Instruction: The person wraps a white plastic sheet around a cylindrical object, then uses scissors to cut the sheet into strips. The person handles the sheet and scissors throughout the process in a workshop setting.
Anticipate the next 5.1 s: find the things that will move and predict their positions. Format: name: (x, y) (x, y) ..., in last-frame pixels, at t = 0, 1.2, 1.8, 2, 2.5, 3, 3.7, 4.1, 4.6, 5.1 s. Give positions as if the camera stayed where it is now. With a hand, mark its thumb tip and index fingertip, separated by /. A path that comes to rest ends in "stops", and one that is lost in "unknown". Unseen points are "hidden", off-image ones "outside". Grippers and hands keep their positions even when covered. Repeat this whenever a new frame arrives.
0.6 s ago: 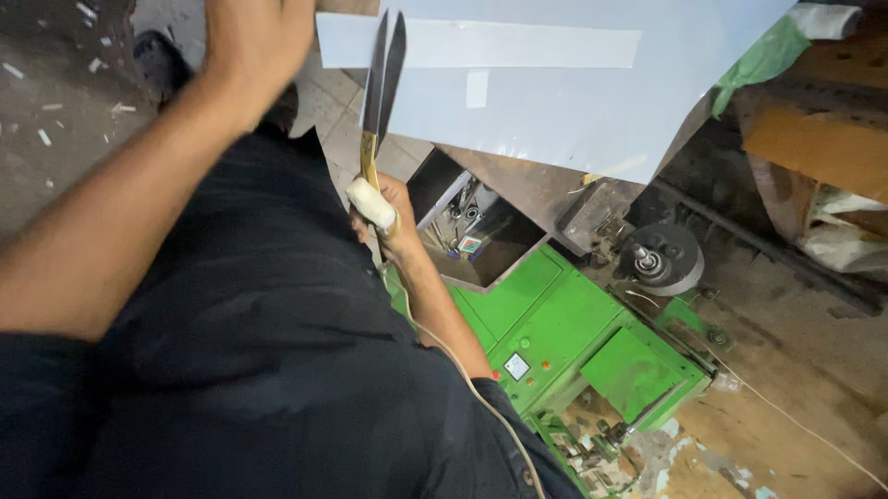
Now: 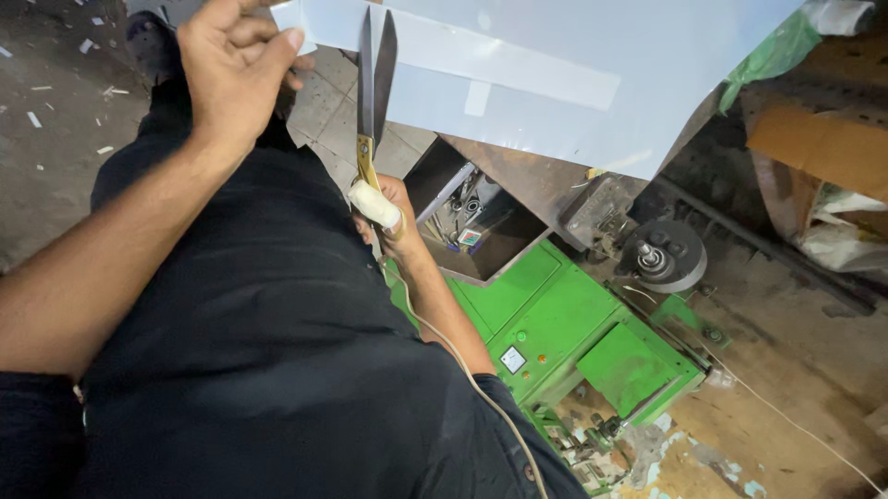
large brass-handled scissors: (366, 144) (362, 164) (351, 137) (349, 136) (355, 125) (392, 157) (392, 169) (382, 199) (360, 169) (361, 161)
long white plastic strip: (451, 51) (480, 17) (481, 32) (482, 33) (485, 53) (492, 81) (505, 67) (493, 50) (478, 49) (491, 62)
small white plastic piece: (293, 26) (320, 18) (327, 29) (327, 33) (336, 52) (347, 64) (362, 79) (345, 54) (331, 48) (344, 54)
left hand: (290, 38)/(288, 6) (313, 21)/(313, 27) (319, 31)/(322, 35) (318, 35)/(320, 46) (334, 65)/(330, 16) (333, 5)/(329, 19) (356, 85)/(350, 47) (345, 62)/(338, 26) (327, 58)/(324, 20) (337, 65)/(336, 29)
right hand: (361, 193)/(355, 202) (357, 215)/(358, 218) (338, 185)/(343, 191) (334, 189)/(344, 195) (341, 175)/(343, 178) (372, 200)/(369, 212) (369, 216)/(368, 217) (369, 244)/(372, 248) (352, 219)/(352, 222) (347, 214)/(353, 217)

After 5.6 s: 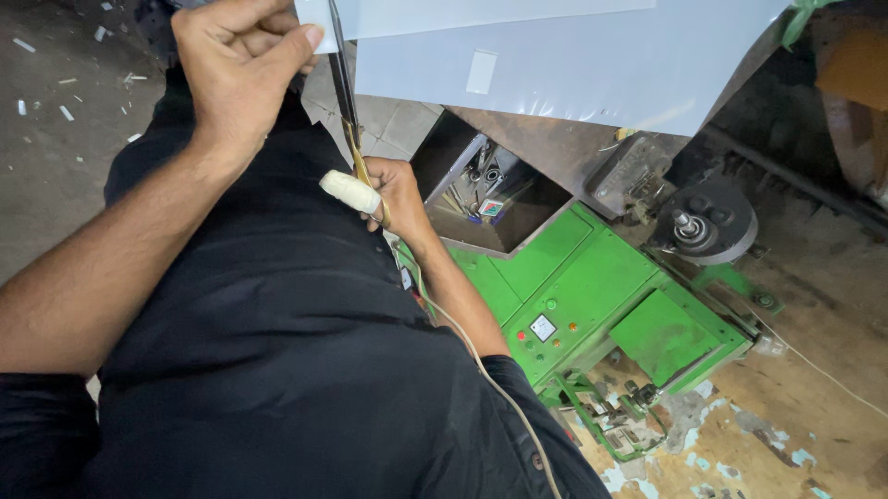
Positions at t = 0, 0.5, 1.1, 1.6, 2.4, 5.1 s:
large brass-handled scissors: (352, 132) (377, 141) (378, 133) (378, 169) (349, 122) hidden
long white plastic strip: (479, 10) (477, 9) outside outside outside hidden
small white plastic piece: (316, 22) (311, 20) (306, 18) outside (306, 4) hidden
left hand: (307, 32)/outside (311, 26)/(321, 20) (303, 34)/outside (288, 8)/outside (302, 14)/outside unknown
right hand: (343, 190)/(351, 192) (377, 185)/(367, 204) (377, 183)/(371, 194) (380, 220)/(384, 223) (348, 180)/(346, 183) unknown

